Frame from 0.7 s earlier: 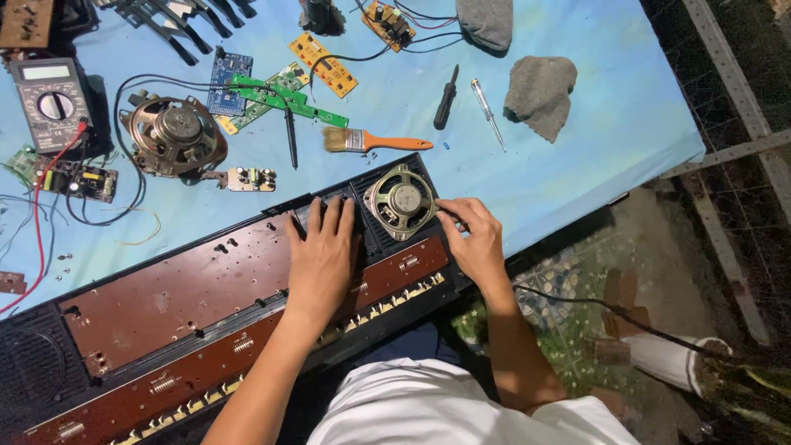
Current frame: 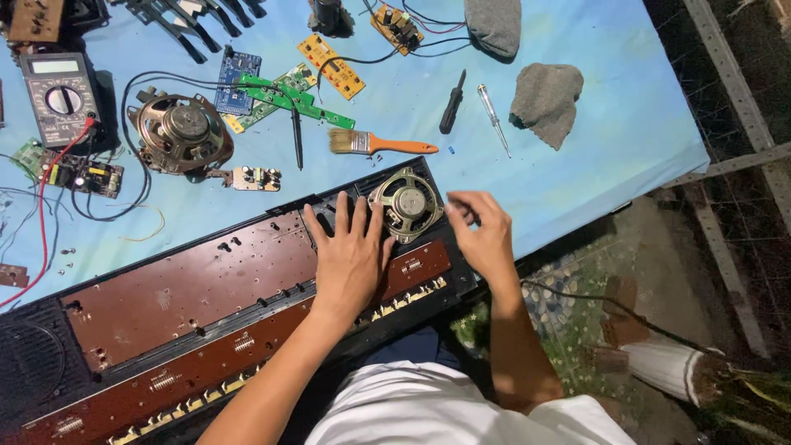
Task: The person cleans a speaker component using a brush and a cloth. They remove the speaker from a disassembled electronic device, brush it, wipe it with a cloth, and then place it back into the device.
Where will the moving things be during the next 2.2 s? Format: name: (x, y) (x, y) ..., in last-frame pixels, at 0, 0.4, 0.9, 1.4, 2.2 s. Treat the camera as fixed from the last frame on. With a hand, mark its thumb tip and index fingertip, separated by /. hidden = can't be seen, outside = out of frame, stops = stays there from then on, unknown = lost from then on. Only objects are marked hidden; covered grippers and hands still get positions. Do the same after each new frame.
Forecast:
paintbrush with orange handle: (379, 143) (381, 146) (379, 144) (540, 72) (503, 104)
right hand: (450, 209)/(448, 198) (413, 153)/(411, 135) (411, 149)/(407, 141) (562, 94)/(561, 88) (392, 153)/(386, 140)

